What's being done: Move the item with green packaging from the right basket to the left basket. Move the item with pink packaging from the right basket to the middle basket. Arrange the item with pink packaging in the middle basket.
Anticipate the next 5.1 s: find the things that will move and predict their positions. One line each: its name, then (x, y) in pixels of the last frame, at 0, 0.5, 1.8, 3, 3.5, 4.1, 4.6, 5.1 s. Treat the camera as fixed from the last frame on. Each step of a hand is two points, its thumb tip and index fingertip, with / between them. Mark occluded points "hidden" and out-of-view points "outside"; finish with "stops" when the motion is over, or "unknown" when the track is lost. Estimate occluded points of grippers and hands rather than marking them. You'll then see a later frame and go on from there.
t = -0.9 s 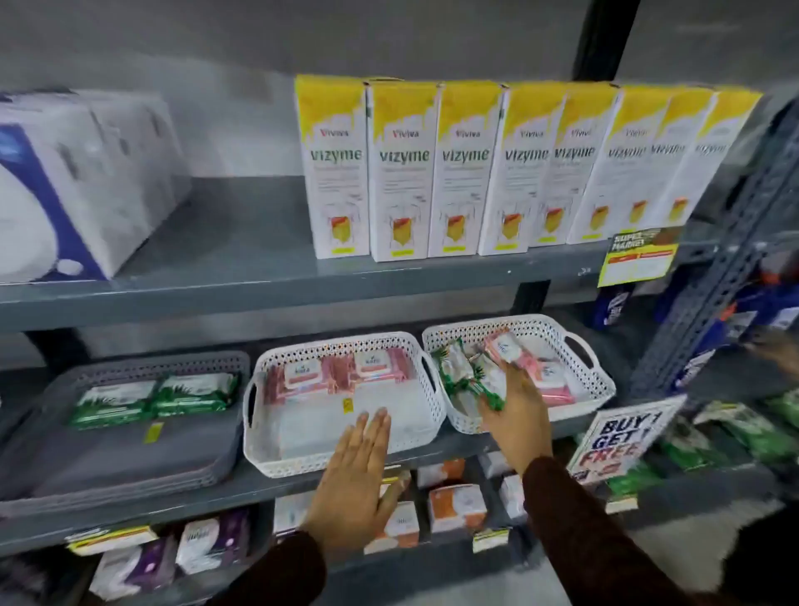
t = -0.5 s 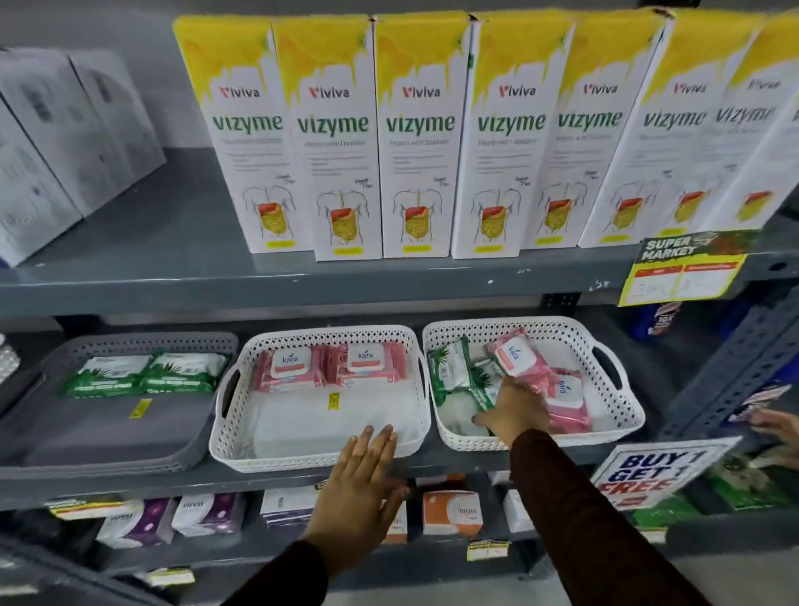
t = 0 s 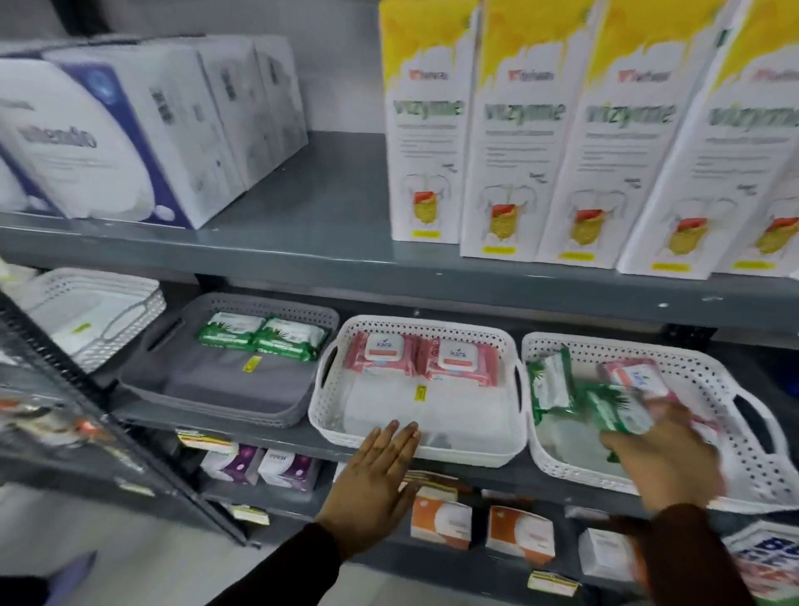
green wet wipes pack: (618, 414) (300, 356) (277, 357) stops
green wet wipes pack: (551, 381) (551, 381) (557, 390) (208, 340) (217, 348) stops
pink Kara wipes pack: (702, 431) (702, 431) (702, 431) hidden hidden (690, 435) (593, 374) (453, 383)
left hand: (418, 481)/(415, 432) (253, 446)/(247, 400) (435, 475)/(428, 434) (158, 417)/(171, 383) (246, 421)/(253, 386) (447, 463)/(443, 430) (418, 454)/(419, 427) (413, 461)/(419, 428)
right hand: (594, 438)/(649, 427) (291, 383)/(312, 357) (539, 410)/(565, 400) (184, 361)/(206, 348) (279, 356)/(285, 341) (638, 447)/(692, 435) (560, 392)/(603, 369) (443, 382)/(459, 371)

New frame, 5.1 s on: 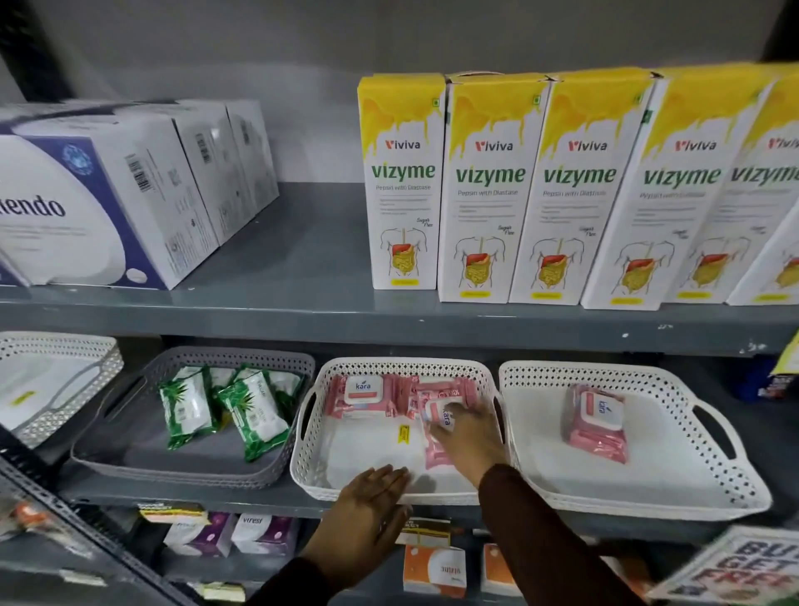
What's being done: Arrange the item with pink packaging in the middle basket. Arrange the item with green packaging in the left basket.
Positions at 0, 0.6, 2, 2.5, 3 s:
green wet wipes pack: (256, 412) (256, 412) (256, 412) (256, 412) (236, 398)
green wet wipes pack: (187, 406) (187, 406) (187, 406) (187, 406) (204, 414)
pink Kara wipes pack: (441, 421) (446, 429) (434, 457) (429, 432) (411, 432)
pink Kara wipes pack: (598, 421) (580, 379) (372, 451) (364, 432) (348, 432)
left hand: (407, 508)/(411, 472) (362, 509)/(365, 466) (357, 457)/(366, 426) (347, 428)/(357, 413) (171, 420)/(210, 388)
right hand: (430, 420)/(444, 408) (553, 403)/(579, 380) (466, 463)/(429, 431) (448, 445)/(427, 417) (220, 423)/(252, 389)

